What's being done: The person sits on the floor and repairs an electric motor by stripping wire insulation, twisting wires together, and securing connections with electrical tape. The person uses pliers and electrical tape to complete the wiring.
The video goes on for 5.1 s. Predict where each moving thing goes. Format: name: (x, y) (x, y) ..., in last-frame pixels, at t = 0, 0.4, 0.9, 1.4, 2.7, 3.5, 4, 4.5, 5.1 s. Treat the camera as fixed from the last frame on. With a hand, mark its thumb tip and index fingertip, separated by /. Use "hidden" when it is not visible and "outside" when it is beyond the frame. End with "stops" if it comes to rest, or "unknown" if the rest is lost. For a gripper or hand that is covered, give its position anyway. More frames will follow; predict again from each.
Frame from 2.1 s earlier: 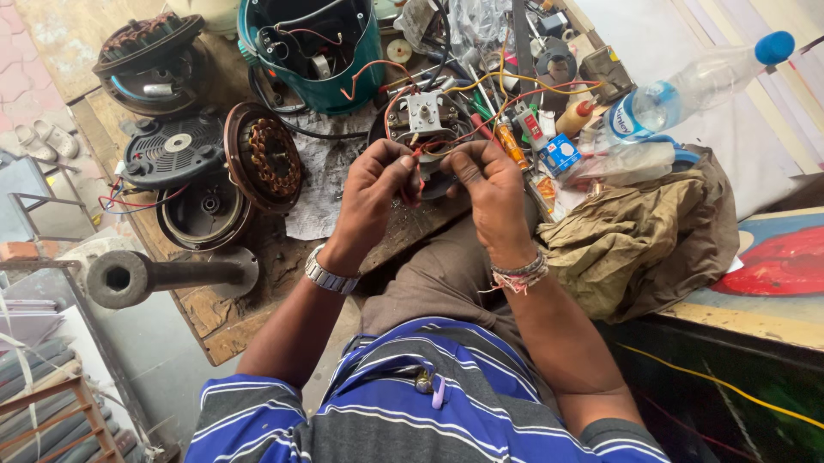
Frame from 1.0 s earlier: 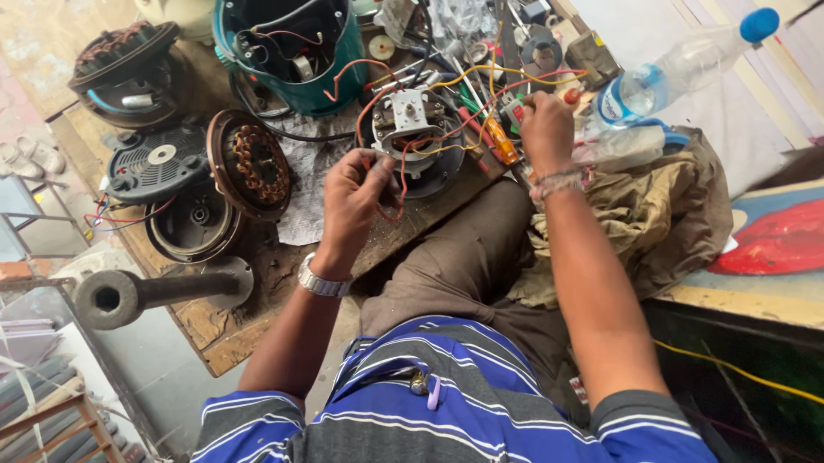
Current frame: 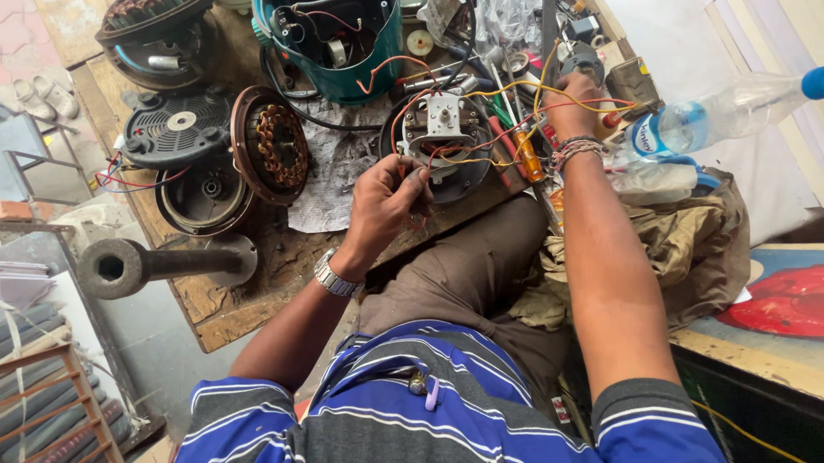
green-handled cutting tool: hidden (638, 117) (470, 238) (468, 199) (519, 201) (526, 192) hidden hidden hidden
left hand: (424, 172)/(425, 175) (422, 170)/(425, 173) (431, 180)/(436, 177) (440, 181)/(441, 180) (413, 175)/(417, 171) (412, 171)/(418, 166) (423, 169)/(432, 169) (434, 180)/(441, 172) (434, 180)/(441, 173)
right hand: (551, 90)/(558, 84) (670, 81)/(681, 75) (465, 202)/(463, 194) (471, 197)/(470, 182) (524, 149)/(519, 137) (534, 139)/(529, 131) (467, 186)/(489, 164) (449, 189)/(468, 184) (428, 196)/(464, 185)

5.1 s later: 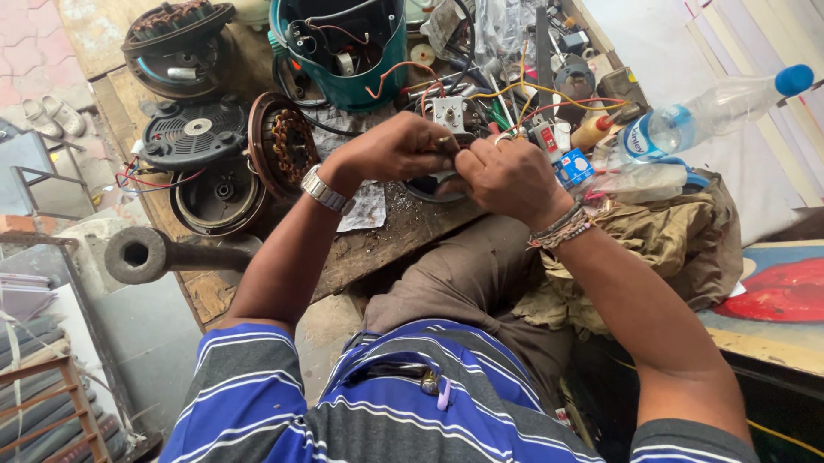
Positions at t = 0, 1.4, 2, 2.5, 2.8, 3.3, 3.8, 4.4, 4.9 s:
green-handled cutting tool: hidden hidden (523, 194) (466, 149) (462, 148) (504, 201) (486, 202) (497, 205) (483, 203)
red and yellow motor lead wires: (456, 149) (450, 153) (436, 153) (438, 156) (444, 156) (439, 150) (459, 155) (456, 154) (438, 144)
left hand: (446, 168)/(452, 162) (436, 143)/(443, 136) (417, 136)/(419, 133) (435, 144)/(435, 148) (444, 149)/(446, 151) (429, 143)/(430, 137) (442, 172)/(451, 154) (439, 168)/(442, 158) (424, 147)/(423, 140)
right hand: (441, 182)/(476, 171) (461, 197)/(497, 188) (527, 130)/(519, 144) (464, 155)/(459, 131) (467, 147)/(461, 136) (511, 142)/(498, 127) (486, 151)/(473, 146) (511, 143)/(497, 137) (457, 212)/(454, 209)

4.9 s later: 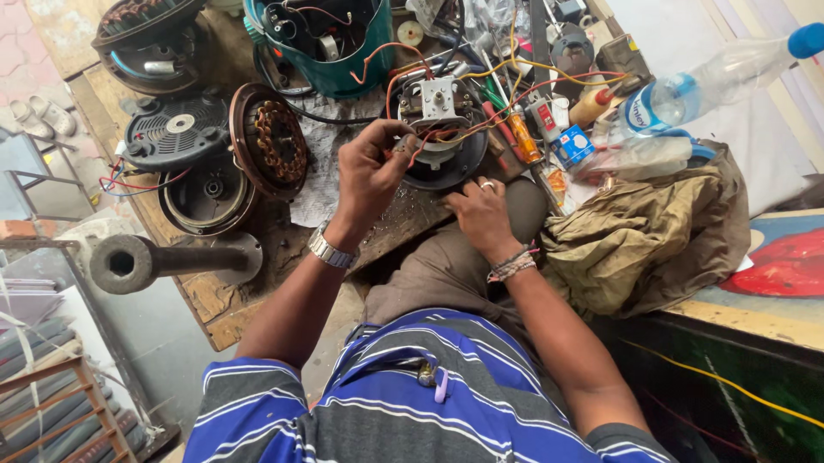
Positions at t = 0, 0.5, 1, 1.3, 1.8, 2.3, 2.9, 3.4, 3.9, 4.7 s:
red and yellow motor lead wires: (426, 139) (430, 143) (441, 148) (443, 148) stops
left hand: (412, 142)/(411, 135) (422, 149)/(419, 142) (426, 163)/(429, 144) (424, 163)/(428, 146) (434, 156)/(438, 150) (439, 162)/(444, 160) (431, 164)/(434, 156) (434, 159)/(431, 150) (437, 156)/(446, 143) (435, 154)/(445, 140)
right hand: (451, 206)/(448, 203) (478, 196)/(480, 192) (473, 157)/(478, 135) (465, 142)/(467, 127) (488, 133)/(468, 133) (473, 145)/(454, 142) (466, 140)/(461, 126) (461, 148)/(459, 136) stops

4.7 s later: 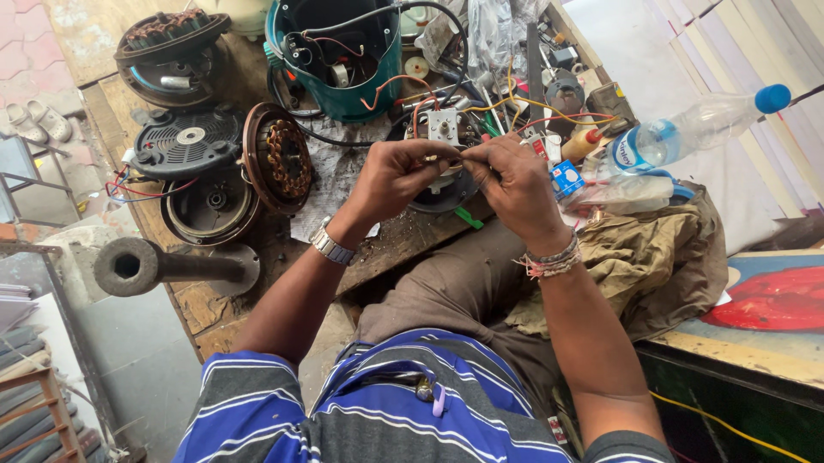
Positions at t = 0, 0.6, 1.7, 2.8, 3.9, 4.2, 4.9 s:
red and yellow motor lead wires: (457, 162) (455, 155) (457, 147) (454, 156) (457, 163) (443, 160) (475, 164)
left hand: (445, 165)/(455, 153) (450, 155)/(454, 156) (446, 153)/(451, 153) (448, 157)/(451, 154) (435, 164)/(438, 150) (415, 147)/(423, 140) (463, 172)/(455, 150)
right hand: (466, 163)/(468, 155) (465, 156)/(464, 146) (480, 146)/(463, 141) (473, 151)/(468, 141) (486, 170)/(478, 163) (513, 165)/(517, 152) (492, 161)/(492, 154)

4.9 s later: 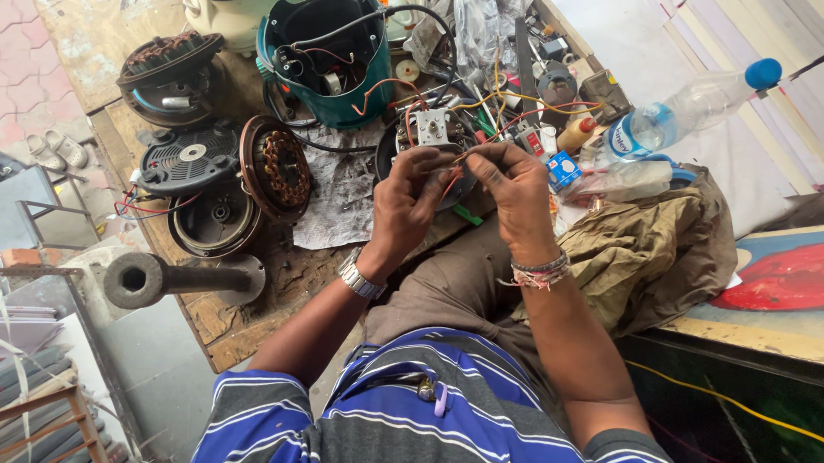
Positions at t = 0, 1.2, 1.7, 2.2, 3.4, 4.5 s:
red and yellow motor lead wires: (458, 163) (429, 160) (429, 164) (429, 164) (440, 164) (444, 168)
left hand: (446, 172)/(436, 151) (427, 164)/(424, 173) (415, 156)/(422, 160) (414, 158)/(422, 159) (406, 157)/(412, 162) (416, 166)/(424, 170)
right hand: (475, 159)/(475, 152) (435, 174)/(441, 149) (435, 167)/(438, 160) (434, 167)/(439, 162) (459, 211)/(466, 202) (482, 216)/(479, 201)

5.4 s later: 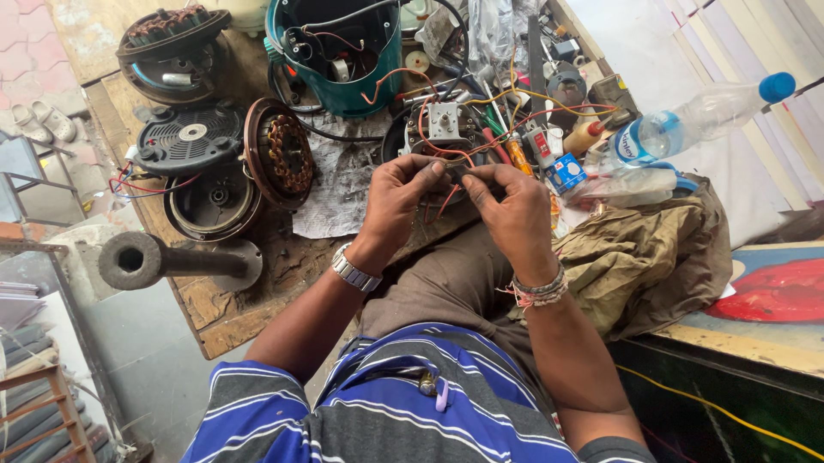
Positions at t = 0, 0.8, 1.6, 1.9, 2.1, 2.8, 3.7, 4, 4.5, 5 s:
left hand: (437, 165)/(444, 167) (442, 171)/(447, 170) (440, 187)/(441, 176) (433, 176)/(436, 176) (426, 162)/(434, 166) stops
right hand: (466, 178)/(472, 173) (460, 180)/(458, 182) (460, 189)/(456, 193) (455, 189)/(457, 184) (450, 187)/(451, 180) (452, 176)/(448, 176) stops

